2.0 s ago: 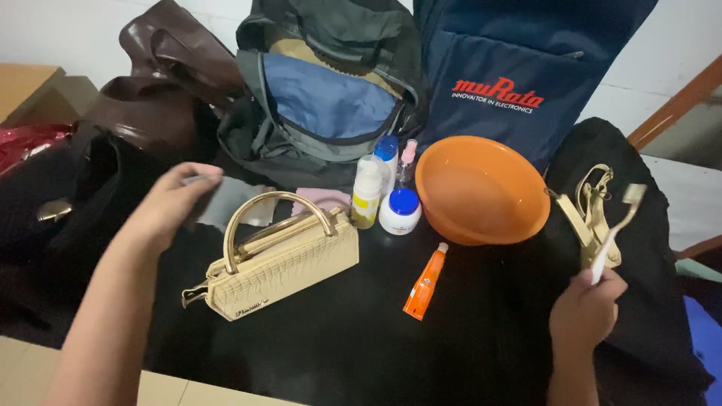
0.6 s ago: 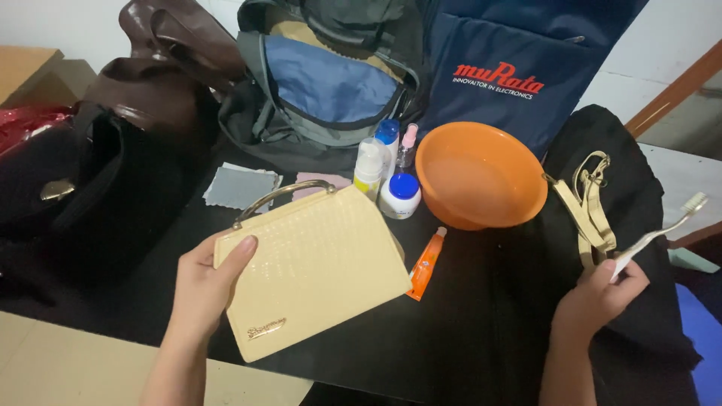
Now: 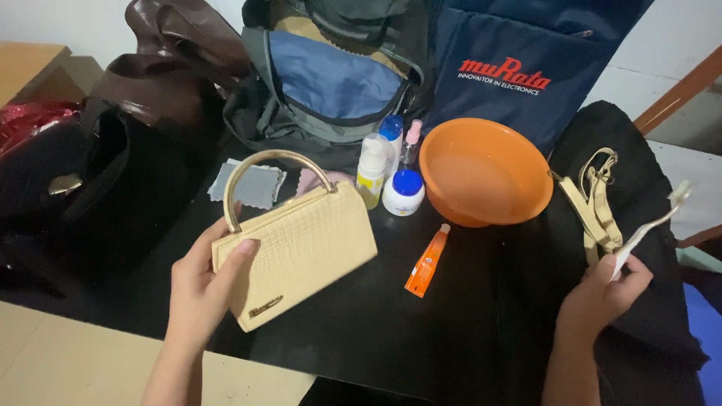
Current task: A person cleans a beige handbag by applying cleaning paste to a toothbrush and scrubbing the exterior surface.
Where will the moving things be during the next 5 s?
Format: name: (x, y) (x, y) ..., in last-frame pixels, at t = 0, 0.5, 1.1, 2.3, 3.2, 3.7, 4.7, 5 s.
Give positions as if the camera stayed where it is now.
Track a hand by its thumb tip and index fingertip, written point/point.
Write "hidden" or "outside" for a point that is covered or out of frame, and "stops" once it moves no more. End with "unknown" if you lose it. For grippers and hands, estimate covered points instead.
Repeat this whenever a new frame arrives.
beige handbag with gold handles: (296, 250) (300, 259) (300, 260) (304, 274) stops
white and tan toothbrush: (641, 231) (595, 217) (581, 218) (443, 289) (379, 316) (386, 307) (360, 261) (361, 254)
left hand: (249, 247)/(245, 213) (266, 281)/(251, 244) (271, 302)/(256, 268) (237, 287)/(250, 274) (241, 297)/(260, 278) (246, 303)/(256, 279) (254, 313)/(254, 291) (254, 309)/(254, 291)
right hand: (611, 262)/(618, 257) (591, 254)/(574, 255) (588, 256)/(559, 263) (470, 327)/(472, 368) (398, 353)/(387, 330) (393, 352)/(392, 319) (372, 302)/(366, 268) (373, 293)/(367, 259)

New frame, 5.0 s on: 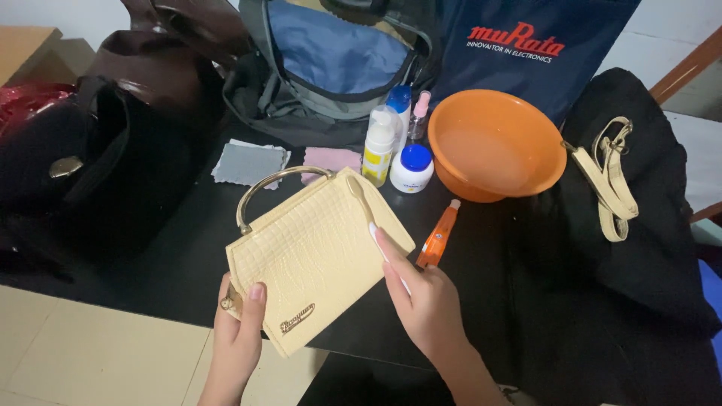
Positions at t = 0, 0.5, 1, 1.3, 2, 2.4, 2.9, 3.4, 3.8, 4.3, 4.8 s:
beige handbag with gold handles: (318, 255) (317, 251) (316, 247) (315, 245) (320, 254) (347, 272) (327, 259) (359, 242) (344, 250) (343, 256) (344, 243)
white and tan toothbrush: (372, 229) (400, 288) (397, 297) (389, 291) (473, 280) (536, 300) (507, 300) (456, 282) (438, 272) (471, 184) (454, 215)
left hand: (265, 286)/(265, 269) (260, 275)/(262, 258) (257, 272)/(258, 252) (253, 272)/(257, 253) (313, 322)/(319, 291) (363, 363)/(368, 333) (340, 326)/(324, 299) (361, 310)/(364, 283) (303, 256)/(326, 230) (349, 194)/(356, 193) (294, 176)/(301, 190)
right hand: (386, 267)/(379, 234) (420, 334)/(409, 300) (418, 338)/(407, 304) (398, 342)/(396, 300) (469, 322)/(470, 295) (502, 329)/(484, 343) (481, 330)/(462, 352) (377, 313)/(415, 277) (363, 287)/(389, 293) (408, 250)/(435, 240) (446, 262)/(434, 283)

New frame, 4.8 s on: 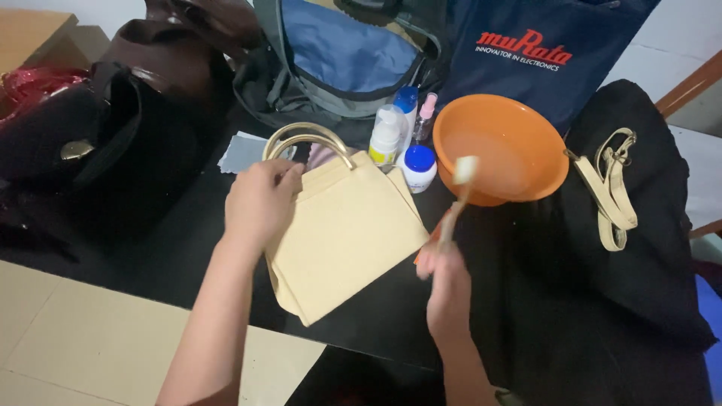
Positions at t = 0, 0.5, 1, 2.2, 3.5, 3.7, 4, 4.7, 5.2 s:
beige handbag with gold handles: (344, 235) (345, 236) (352, 240) (350, 235) (352, 237) (352, 239) (349, 237) (310, 221) (321, 237)
white and tan toothbrush: (453, 212) (372, 252) (367, 259) (422, 273) (335, 298) (353, 268) (329, 280) (478, 270) (478, 273)
left hand: (298, 166)/(305, 181) (275, 202)/(288, 190) (283, 198)/(294, 213) (276, 194)/(282, 217) (275, 195)/(281, 220) (277, 197)/(283, 217) (274, 193)/(278, 215) (237, 178)/(235, 220) (251, 183)/(254, 215)
right hand: (443, 257)/(431, 277) (387, 283)/(383, 262) (379, 293)/(372, 268) (435, 310)/(433, 282) (367, 332)/(348, 304) (368, 305)/(361, 279) (350, 318)/(338, 285) (483, 295)/(483, 293) (452, 249)/(437, 227)

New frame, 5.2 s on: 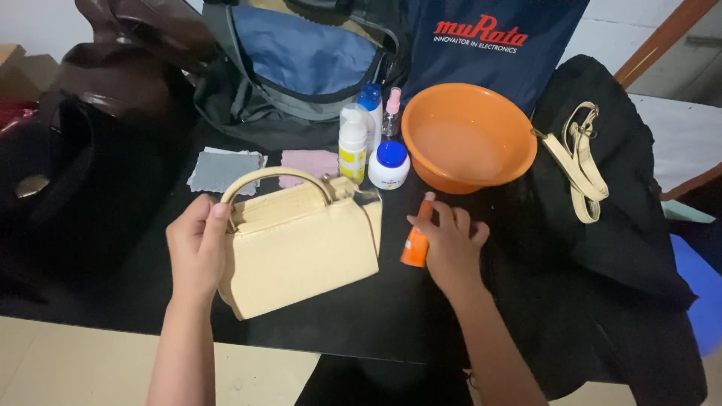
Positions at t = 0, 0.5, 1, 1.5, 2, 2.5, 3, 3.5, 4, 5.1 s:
white and tan toothbrush: (461, 264) (459, 269) (459, 269) (459, 269) (458, 239) (444, 272) (396, 310) (390, 314) (392, 312) (417, 311)
orange paste tube: (419, 233) (424, 298) (327, 327) (349, 319) (351, 328) (345, 339) (337, 336) (335, 333) (325, 329) (378, 339)
left hand: (218, 200)/(226, 232) (284, 285)/(284, 286) (325, 290)/(345, 309) (363, 328)/(344, 327) (369, 334)/(354, 340) (369, 341)/(361, 348) (362, 337)/(354, 335) (358, 337)/(348, 324) (348, 331)/(342, 327) (375, 322)/(387, 358)
right hand: (434, 242)/(417, 222) (416, 301)/(423, 284) (412, 319)/(382, 306) (373, 299)/(367, 293) (447, 258)/(442, 244) (456, 294)/(451, 269) (421, 336)/(409, 309) (416, 336)/(402, 314) (417, 338)/(405, 313) (380, 326)/(383, 306)

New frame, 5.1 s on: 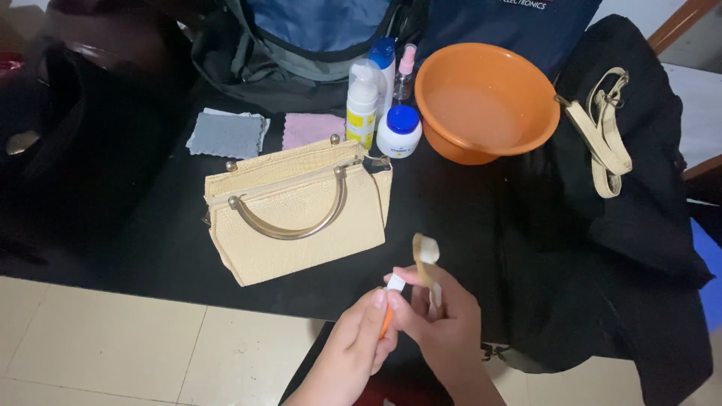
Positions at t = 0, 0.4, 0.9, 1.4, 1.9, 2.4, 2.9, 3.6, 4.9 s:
white and tan toothbrush: (431, 282) (425, 292) (451, 291) (474, 226) (528, 130) (512, 120) (536, 87) (552, 130) (524, 163)
orange paste tube: (388, 309) (387, 319) (394, 319) (424, 187) stops
left hand: (385, 292)/(397, 328) (385, 299)/(389, 337) (418, 332)/(416, 339) (341, 297)/(343, 296) (260, 244)/(251, 160) (238, 155)/(245, 184) (230, 146)/(231, 181) (228, 151)/(238, 186) (228, 108)/(245, 147)
right hand: (390, 297)/(393, 277) (388, 308)/(394, 295) (416, 308)/(415, 303) (468, 241)/(506, 201) (548, 165)/(543, 139) (533, 125)/(516, 121) (559, 107)/(555, 93) (579, 143)/(567, 140) (519, 194)/(537, 175)

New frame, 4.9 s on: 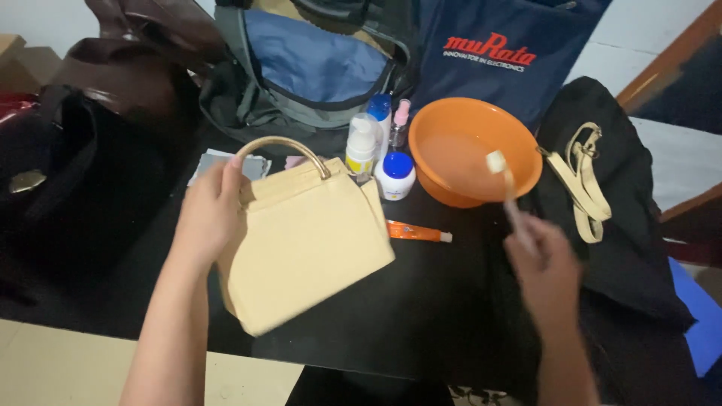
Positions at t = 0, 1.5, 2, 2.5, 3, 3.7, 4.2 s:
white and tan toothbrush: (512, 209) (420, 275) (362, 333) (362, 307) (371, 316) (353, 338) (344, 329)
left hand: (237, 153)/(249, 188) (238, 214)/(260, 200) (240, 213)/(259, 195) (239, 216)/(258, 200) (235, 215)/(254, 201) (237, 216)/(256, 203) (235, 223)/(253, 205)
right hand: (509, 238)/(525, 219) (434, 307)/(433, 285) (390, 368)/(369, 333) (380, 348)/(383, 311) (392, 350)/(387, 330) (376, 377)/(372, 347) (376, 354)/(366, 329)

